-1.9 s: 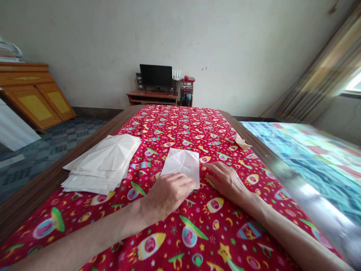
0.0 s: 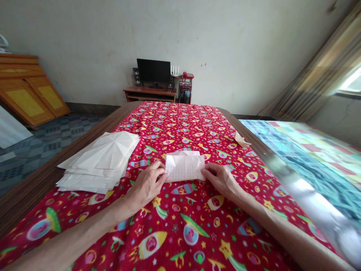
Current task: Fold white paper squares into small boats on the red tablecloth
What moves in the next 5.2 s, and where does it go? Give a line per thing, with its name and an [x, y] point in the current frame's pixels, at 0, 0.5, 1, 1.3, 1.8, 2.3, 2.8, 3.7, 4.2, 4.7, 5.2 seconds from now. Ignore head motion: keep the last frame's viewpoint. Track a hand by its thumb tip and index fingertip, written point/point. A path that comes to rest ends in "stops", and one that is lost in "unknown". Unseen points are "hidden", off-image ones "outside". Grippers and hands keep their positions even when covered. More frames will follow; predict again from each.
left hand: [168, 172]/[165, 180] [167, 173]/[165, 181] [167, 175]/[165, 182] [167, 174]/[164, 182] [167, 173]/[163, 178] [167, 171]/[161, 177] [167, 170]/[161, 177] [169, 169]/[175, 162] [171, 185]/[187, 176] [172, 185]/[187, 178] [169, 186]/[188, 180]
right hand: [203, 170]/[210, 179] [199, 174]/[208, 182] [197, 180]/[210, 188] [198, 174]/[204, 181] [199, 168]/[204, 179] [198, 167]/[202, 174] [198, 170]/[204, 179] [198, 169]/[201, 175] [198, 169]/[202, 176] [196, 185]/[188, 178] [199, 190]/[194, 183]

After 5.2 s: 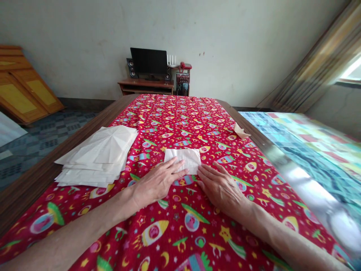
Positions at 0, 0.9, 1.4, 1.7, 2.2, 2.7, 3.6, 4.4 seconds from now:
white paper square: [183, 160] [182, 158] [182, 162] [182, 162] [183, 162] [183, 161] [182, 160] [185, 172]
left hand: [169, 178]/[187, 172] [171, 177]/[188, 171] [165, 185]/[175, 174] [167, 189]/[174, 174] [172, 164]/[176, 152] [170, 164]/[174, 152] [172, 173]/[180, 156] [173, 176]/[178, 177]
right hand: [199, 180]/[194, 174] [190, 180]/[186, 163] [198, 187]/[192, 168] [198, 188]/[192, 169] [199, 188]/[192, 169] [197, 160]/[195, 153] [195, 167]/[188, 167] [203, 178]/[196, 179]

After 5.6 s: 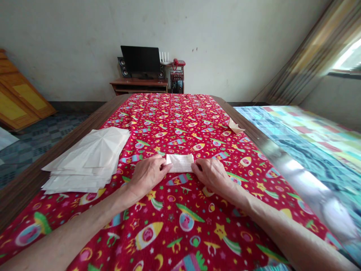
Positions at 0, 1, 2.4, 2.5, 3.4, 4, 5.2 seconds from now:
left hand: [170, 164]/[162, 172] [184, 184]/[192, 169] [168, 186]/[179, 174] [167, 186]/[177, 174] [177, 180]/[187, 168] [176, 182]/[187, 171] [168, 181]/[176, 175]
right hand: [195, 164]/[199, 172] [194, 163]/[199, 171] [192, 191]/[187, 172] [192, 187]/[186, 172] [189, 177]/[188, 174] [191, 177]/[191, 180] [194, 186]/[185, 173]

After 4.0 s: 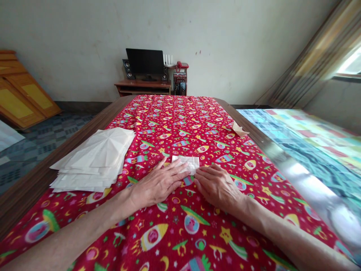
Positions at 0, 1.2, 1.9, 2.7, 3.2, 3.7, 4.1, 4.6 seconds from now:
white paper square: [187, 164] [185, 165] [186, 165] [186, 167] [192, 154] [195, 158] [191, 163] [190, 162]
left hand: [180, 183]/[192, 173] [173, 183]/[181, 176] [170, 175]/[176, 175] [181, 166]/[188, 152] [178, 154]/[183, 141] [185, 166]/[195, 154] [186, 177]/[187, 177] [186, 175]/[184, 179]
right hand: [196, 179]/[196, 182] [199, 188]/[190, 175] [202, 183]/[195, 178] [197, 173]/[201, 167] [204, 159]/[207, 163] [202, 167]/[203, 171] [199, 176]/[199, 178] [204, 173]/[201, 171]

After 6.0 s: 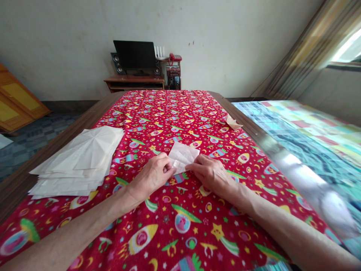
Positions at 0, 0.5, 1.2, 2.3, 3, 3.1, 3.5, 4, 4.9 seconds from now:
white paper square: [183, 157] [183, 156] [183, 156] [180, 159] [182, 156] [183, 156] [182, 159] [181, 167] [177, 166]
left hand: [173, 167]/[168, 173] [177, 171]/[184, 171] [166, 179]/[186, 172] [149, 181]/[169, 178] [178, 179]/[185, 173] [176, 178]/[182, 173] [169, 173]/[176, 169] [156, 179]/[176, 173] [159, 182]/[177, 176]
right hand: [193, 168]/[188, 168] [194, 169]/[187, 171] [198, 174]/[188, 173] [202, 174]/[194, 176] [200, 172]/[191, 171] [201, 167]/[192, 165] [199, 164]/[193, 163] [189, 188]/[184, 189] [185, 170]/[189, 174]

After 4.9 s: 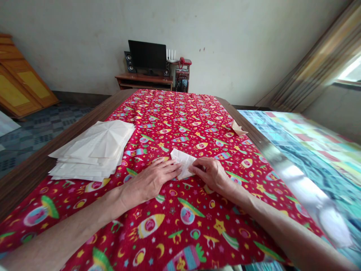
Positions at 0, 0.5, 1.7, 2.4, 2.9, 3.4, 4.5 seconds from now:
right hand: [191, 168]/[194, 173] [189, 167]/[193, 169] [189, 168]/[194, 168] [189, 166]/[194, 167] [189, 166]/[193, 168] [190, 165]/[193, 166] [198, 184]/[198, 181]

